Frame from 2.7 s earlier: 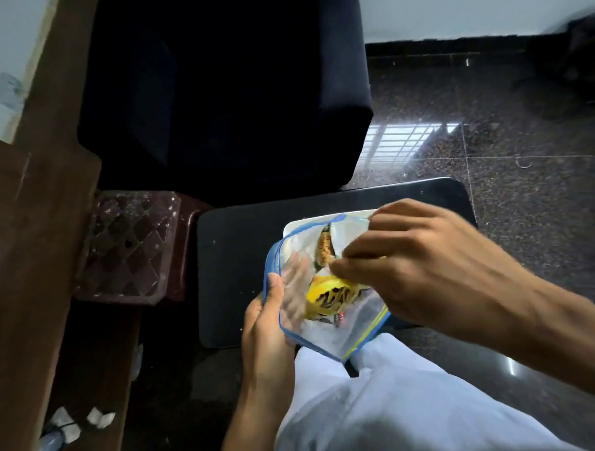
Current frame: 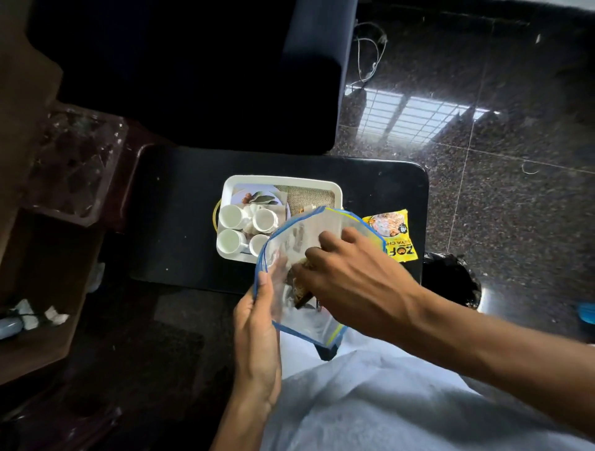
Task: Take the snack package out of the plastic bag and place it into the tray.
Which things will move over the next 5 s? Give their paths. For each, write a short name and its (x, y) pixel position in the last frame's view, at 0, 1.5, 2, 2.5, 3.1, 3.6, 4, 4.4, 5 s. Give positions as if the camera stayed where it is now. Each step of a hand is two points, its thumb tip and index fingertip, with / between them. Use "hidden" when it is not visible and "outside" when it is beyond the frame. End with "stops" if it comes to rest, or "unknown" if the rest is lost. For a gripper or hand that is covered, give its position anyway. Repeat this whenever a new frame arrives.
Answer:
clear zip bag with blue seal: (311, 274) (278, 281) (308, 284) (322, 305) (264, 286) (247, 309) (247, 309) (256, 302) (305, 312)
green snack packet: (302, 291) (375, 211) stops
brown Haldiram's mixture packet: hidden (297, 273) (301, 289) (309, 303) (390, 221) (382, 235) (367, 248) (374, 247) (374, 247)
left hand: (268, 270)/(288, 253) (229, 286)/(245, 274) (262, 275)/(283, 256) (267, 287)/(291, 267) (216, 282)/(242, 267) (196, 299)/(226, 283) (200, 299)/(225, 282) (207, 292)/(234, 277) (294, 298)/(314, 283)
right hand: (316, 275)/(309, 277) (399, 235)/(386, 213) (314, 266)/(287, 266) (306, 279)/(308, 280) (415, 233)/(402, 202) (387, 233)/(394, 226) (366, 251)/(374, 239) (391, 258)/(406, 239) (303, 355)/(315, 253)

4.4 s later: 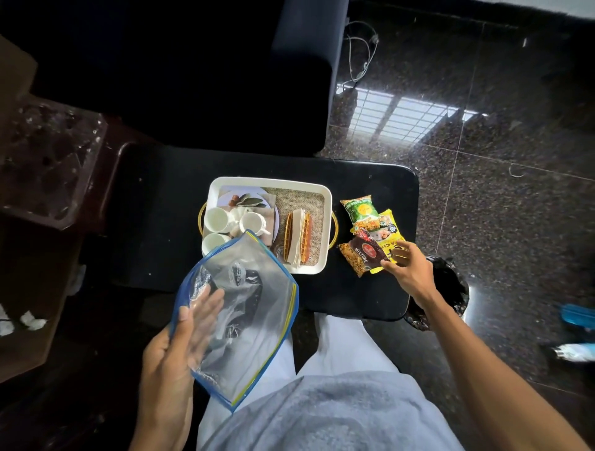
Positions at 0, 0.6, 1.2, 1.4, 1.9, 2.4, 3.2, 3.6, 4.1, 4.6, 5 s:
clear zip bag with blue seal: (238, 316) (287, 322) (360, 246) (332, 250) (265, 286) (294, 298) (452, 295) (439, 293) (421, 286) stops
left hand: (184, 309)/(214, 290) (275, 320)/(298, 302) (283, 336)/(263, 310) (287, 323)/(279, 290) (247, 297)/(243, 271) (283, 285)/(289, 276) (410, 281)/(417, 279) (416, 272)/(423, 271) (399, 266)/(408, 264) (354, 243)/(358, 230) (355, 247)/(357, 231)
right hand: (381, 264)/(395, 244) (287, 376)/(301, 266) (351, 266)/(361, 250) (320, 279)/(319, 260) (258, 290)/(245, 293) (296, 306)/(299, 284) (463, 297)/(467, 309) (441, 292)/(459, 305) (440, 292)/(447, 297) (387, 261)/(398, 250) (370, 259)/(377, 254)

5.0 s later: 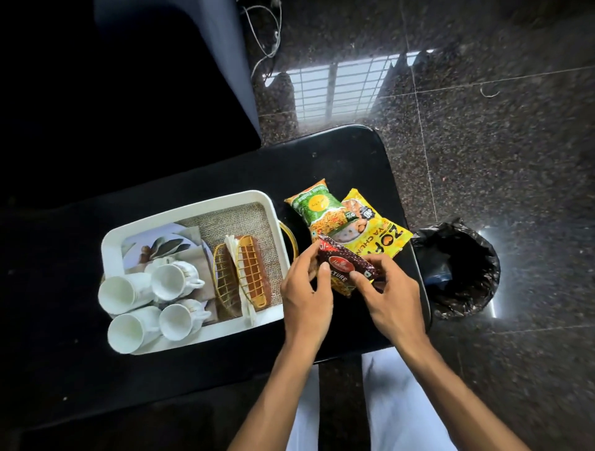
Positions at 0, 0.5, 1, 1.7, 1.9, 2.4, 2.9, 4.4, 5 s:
green snack packet: (319, 208) (319, 208) (319, 208) (319, 208) (319, 208) (319, 208) (319, 208) (256, 187) (147, 197)
brown Haldiram's mixture packet: (346, 266) (310, 279) (198, 236) (108, 220) (115, 226) stops
left hand: (322, 263)/(318, 238) (288, 291)/(280, 246) (189, 253)/(171, 225) (92, 230)/(98, 229) (100, 234)/(104, 235) (77, 237)/(74, 225) (230, 201)/(237, 187) (252, 200)/(226, 137) (147, 208)/(139, 188)
right hand: (351, 273)/(359, 259) (316, 292)/(321, 280) (197, 233)/(216, 202) (109, 224)/(127, 200) (116, 229)/(134, 207) (123, 228)/(147, 199) (293, 216)/(309, 195) (261, 186)/(261, 157) (138, 197)/(148, 173)

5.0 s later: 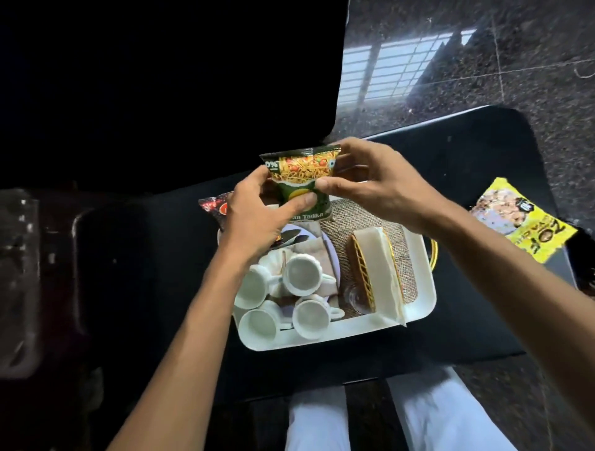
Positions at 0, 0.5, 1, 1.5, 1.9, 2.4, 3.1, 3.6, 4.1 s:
yellow Zoff soya chunks packet: (521, 221) (521, 221) (521, 221) (522, 230) (510, 232) (494, 192) (384, 165) (372, 178) (369, 182)
green snack packet: (301, 183) (307, 203) (300, 198) stops
left hand: (313, 197)/(296, 174) (295, 208)/(279, 194) (340, 207)/(333, 186) (511, 215)/(503, 195) (496, 214)/(476, 192) (500, 189)/(501, 136) (381, 184)/(362, 160) (353, 187)/(341, 185) (355, 201)/(323, 179)
right hand: (320, 184)/(319, 157) (313, 195)/(320, 187) (385, 200)/(391, 176) (559, 246)/(587, 229) (544, 236)/(563, 225) (532, 179)/(533, 175) (401, 174)/(398, 156) (382, 181)/(390, 165) (383, 190)/(400, 154)

